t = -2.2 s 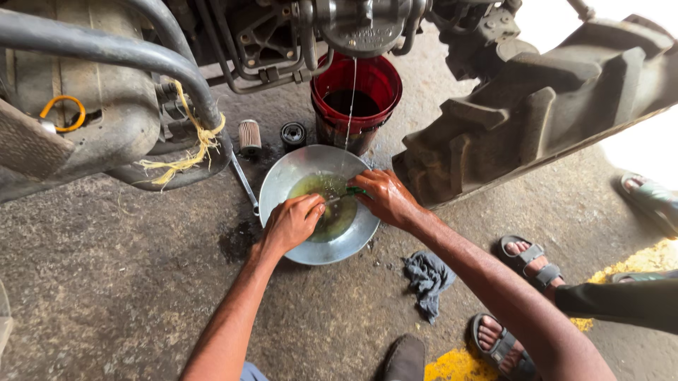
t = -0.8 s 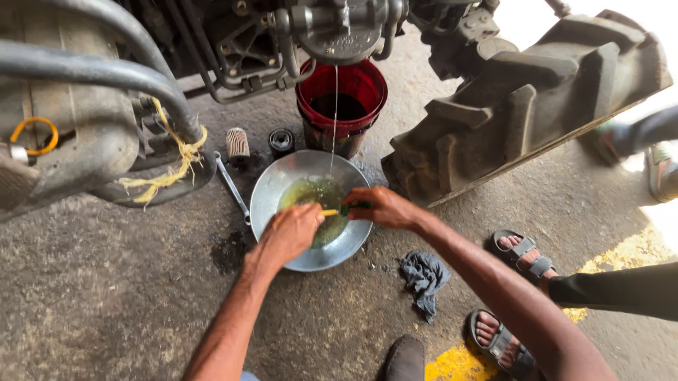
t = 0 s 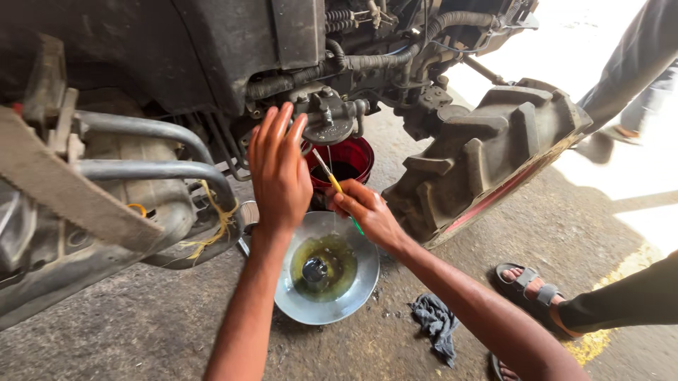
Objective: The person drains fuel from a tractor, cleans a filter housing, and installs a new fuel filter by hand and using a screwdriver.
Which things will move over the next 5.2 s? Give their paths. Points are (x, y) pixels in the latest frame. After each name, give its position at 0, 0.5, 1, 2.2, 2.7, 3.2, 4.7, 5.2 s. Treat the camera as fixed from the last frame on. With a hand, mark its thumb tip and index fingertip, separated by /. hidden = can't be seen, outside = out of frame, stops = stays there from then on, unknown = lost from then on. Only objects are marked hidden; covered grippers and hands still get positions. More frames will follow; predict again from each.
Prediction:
green-handled screwdriver with yellow shaft: (338, 188) (328, 171) (316, 156) (314, 152) (315, 152) hidden hidden hidden
left hand: (290, 153)/(298, 121) (293, 134)/(302, 109) (297, 136)/(306, 111) (299, 132)/(308, 111) (297, 131)/(307, 108) (300, 130)/(309, 111) (303, 133)/(310, 112) (296, 130)/(306, 111)
right hand: (335, 194)/(327, 191) (324, 178)/(321, 168) (315, 157)/(309, 147) (314, 152)/(308, 146) (316, 153)/(309, 153) (315, 141)/(307, 134) (314, 139)/(303, 139) (309, 146)/(299, 154)

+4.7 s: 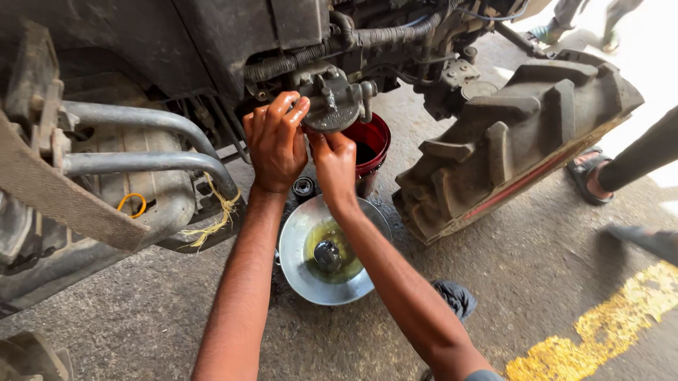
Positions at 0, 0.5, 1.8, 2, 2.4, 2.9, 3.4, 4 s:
green-handled screwdriver with yellow shaft: hidden hidden (308, 201) (333, 215) (341, 219) (327, 197) (329, 211) (331, 199)
left hand: (299, 121)/(305, 99) (292, 118)/(300, 97) (296, 115)/(302, 96) (322, 98)/(320, 83) (332, 81)/(309, 91) (315, 87)/(305, 94) (339, 91)/(320, 85) (308, 93)/(311, 85)
right hand: (313, 127)/(303, 126) (308, 133)/(298, 141) (312, 140)/(301, 147) (314, 163)/(310, 161) (314, 172)/(307, 180) (317, 144)/(305, 153) (306, 171)/(297, 180) (309, 152)/(297, 154)

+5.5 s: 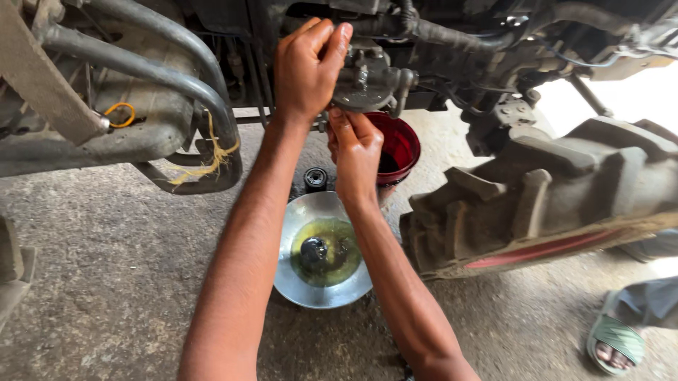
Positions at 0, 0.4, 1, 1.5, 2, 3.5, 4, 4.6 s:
green-handled screwdriver with yellow shaft: hidden hidden hidden hidden hidden (297, 201) (303, 203) (326, 243)
left hand: (348, 25)/(324, 53) (350, 27)/(327, 56) (351, 33)/(330, 62) (356, 30)/(331, 60) (356, 33)/(326, 60) (349, 48)/(334, 65) unknown
right hand: (337, 110)/(328, 122) (335, 109)/(326, 120) (335, 109)/(326, 123) (334, 102)/(325, 123) (335, 107)/(324, 119) (330, 110)/(323, 110) (313, 141)/(305, 136) (306, 181)/(302, 183)

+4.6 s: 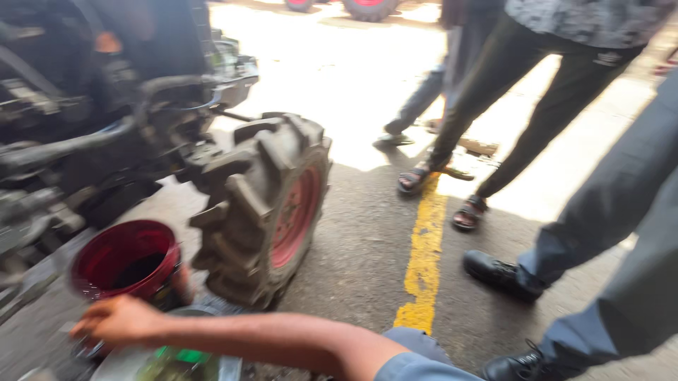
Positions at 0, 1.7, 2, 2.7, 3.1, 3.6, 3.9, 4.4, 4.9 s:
green-handled screwdriver with yellow shaft: (164, 350) (79, 282) (95, 272) (78, 291) (89, 295) (79, 296) (79, 300) (93, 307) (85, 317)
right hand: (79, 328)/(79, 335) (57, 229)/(56, 256) (62, 225)/(76, 247) (8, 250)/outside (11, 255)/outside (10, 255)/outside (2, 250)/outside (6, 247)/outside (1, 249)/outside

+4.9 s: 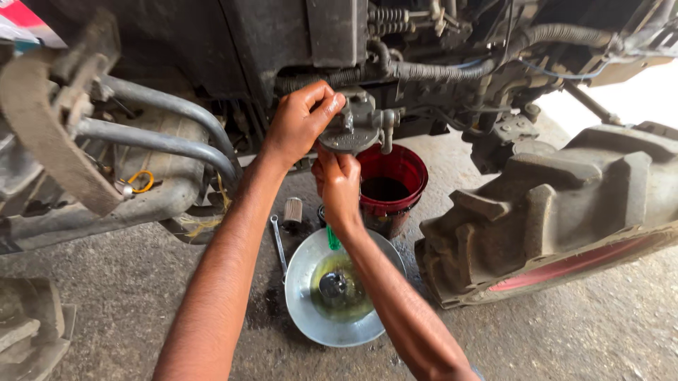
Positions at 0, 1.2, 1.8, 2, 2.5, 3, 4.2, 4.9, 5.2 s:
green-handled screwdriver with yellow shaft: (331, 228) (369, 271) (369, 257) (368, 254) (360, 265) (348, 276) (315, 290) stops
black rubber O-ring seal: hidden hidden hidden (356, 198) (276, 267) (254, 295) stops
left hand: (342, 96)/(332, 112) (356, 159)/(350, 152) (354, 186)/(350, 190) (354, 213)/(351, 214) (265, 264)/(265, 261) (252, 277)/(243, 271) (303, 297)/(304, 296) stops
right hand: (325, 146)/(313, 154) (340, 211)/(341, 208) (354, 214)/(351, 219) (359, 213)/(356, 219) (357, 231)/(357, 234) (336, 242)/(336, 246) (368, 231)/(364, 232) (371, 222)/(370, 222) (369, 198)/(366, 198)

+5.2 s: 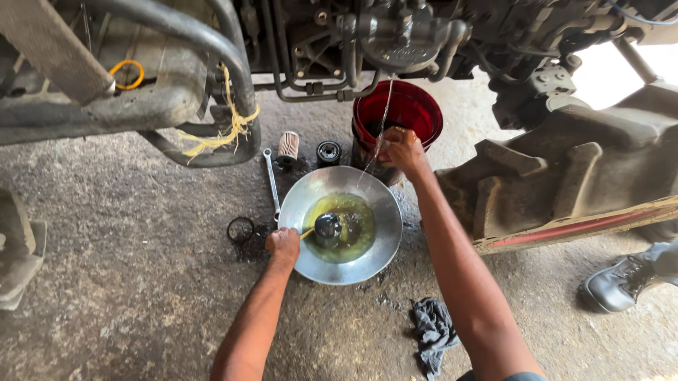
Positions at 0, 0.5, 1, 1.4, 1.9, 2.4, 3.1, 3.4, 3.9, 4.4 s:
left hand: (291, 238)/(290, 236) (354, 102)/(357, 100) outside outside outside (421, 3)/outside (361, 40)/(362, 54) (239, 156)/(255, 144) (17, 64)/(18, 35) (1, 75)/(3, 47)
right hand: (383, 143)/(378, 143) (384, 114)/(379, 109) (396, 98)/(386, 94) (383, 148)/(375, 138) outside outside outside (229, 78)/(215, 50) (140, 85)/(98, 28) (188, 109)/(140, 70)

